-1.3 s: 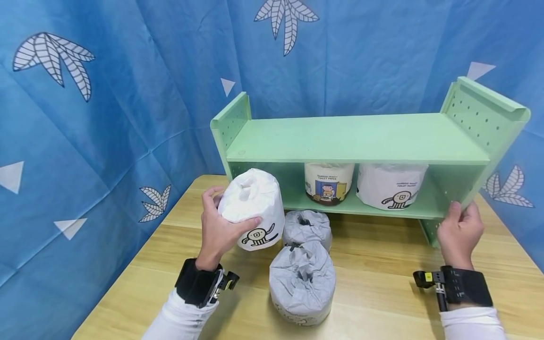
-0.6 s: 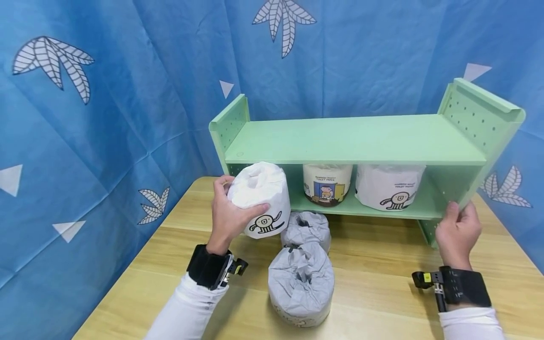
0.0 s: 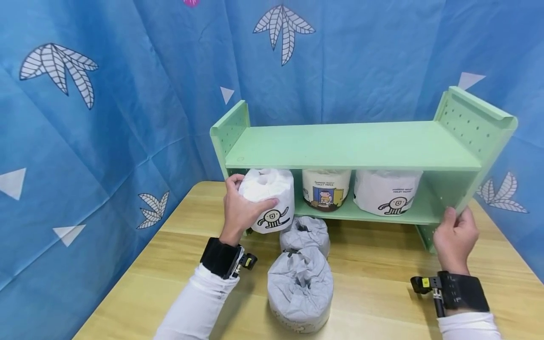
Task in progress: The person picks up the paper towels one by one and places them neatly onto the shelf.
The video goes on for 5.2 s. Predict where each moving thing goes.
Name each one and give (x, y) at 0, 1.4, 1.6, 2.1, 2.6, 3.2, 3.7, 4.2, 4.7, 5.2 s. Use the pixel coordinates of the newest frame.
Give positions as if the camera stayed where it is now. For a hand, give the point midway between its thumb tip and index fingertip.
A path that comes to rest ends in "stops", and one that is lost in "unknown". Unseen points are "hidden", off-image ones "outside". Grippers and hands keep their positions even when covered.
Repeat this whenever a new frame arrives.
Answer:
white wrapped paper roll: (269, 200) (274, 188) stops
left hand: (253, 189) (261, 167) (263, 166) (267, 168) (266, 167) (252, 173) (224, 191) (222, 191) (236, 192) (236, 193)
right hand: (447, 203) (447, 203) (447, 203) (447, 203) (448, 203) (447, 203) (451, 202) (424, 208) (329, 237) (309, 237)

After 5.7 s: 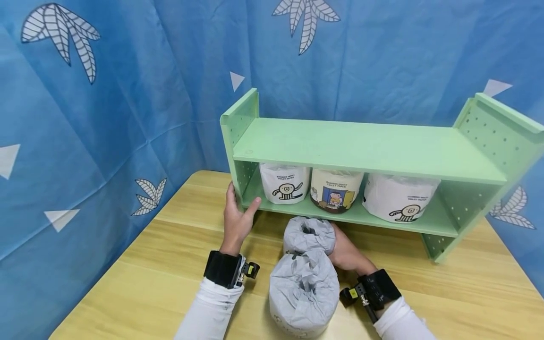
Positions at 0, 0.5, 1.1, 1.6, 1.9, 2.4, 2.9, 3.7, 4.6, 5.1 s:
gray wrapped paper roll: (309, 239) (315, 241) (320, 244) (325, 244) (328, 242) (332, 242) (341, 239) (350, 234) (367, 218) (374, 204)
right hand: (302, 240) (315, 240) (321, 246) (327, 244) (330, 244) (333, 242) (341, 237) (352, 233) (369, 213) (377, 198)

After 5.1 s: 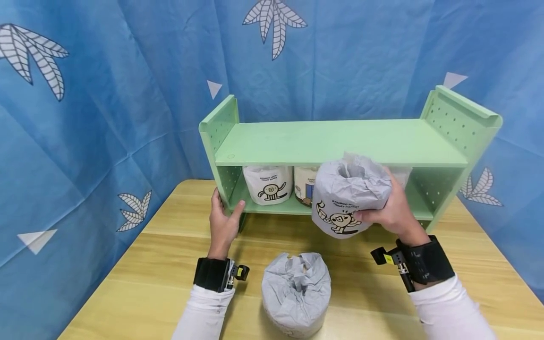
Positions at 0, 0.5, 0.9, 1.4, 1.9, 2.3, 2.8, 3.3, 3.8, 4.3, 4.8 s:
gray wrapped paper roll: (350, 195) (357, 178) (363, 164) (372, 140) (380, 125) (383, 120) stops
right hand: (353, 190) (358, 170) (363, 155) (370, 131) (377, 119) (383, 107) (382, 110) (385, 112) (399, 106) (425, 108) (489, 160)

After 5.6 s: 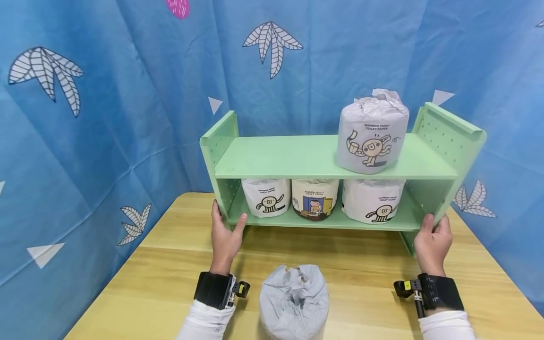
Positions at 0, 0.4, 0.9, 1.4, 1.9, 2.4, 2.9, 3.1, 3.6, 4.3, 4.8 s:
gray wrapped paper roll: (293, 304) (293, 304) (293, 304) (294, 307) (294, 307) (294, 307) (296, 299) (296, 294) (295, 276) (293, 251) (291, 232)
left hand: (223, 206) (241, 228) (270, 292) (280, 304) (281, 305) (281, 303) (282, 295) (282, 290) (282, 274) (279, 249) (277, 231)

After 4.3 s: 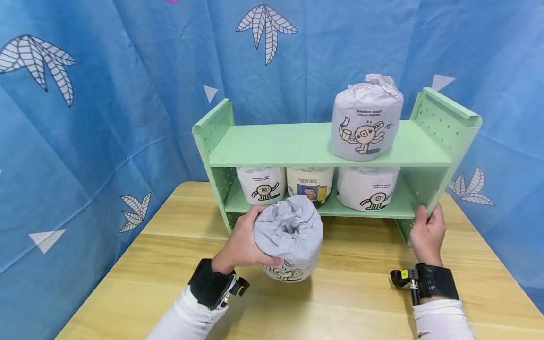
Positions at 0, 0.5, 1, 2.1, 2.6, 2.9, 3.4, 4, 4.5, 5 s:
gray wrapped paper roll: (288, 239) (285, 221) (284, 207) (292, 173) (297, 156) (297, 145) (299, 132) (302, 126) (303, 124) hidden
left hand: (272, 237) (270, 219) (269, 202) (275, 164) (278, 141) (280, 131) (282, 118) (286, 110) (289, 106) unknown

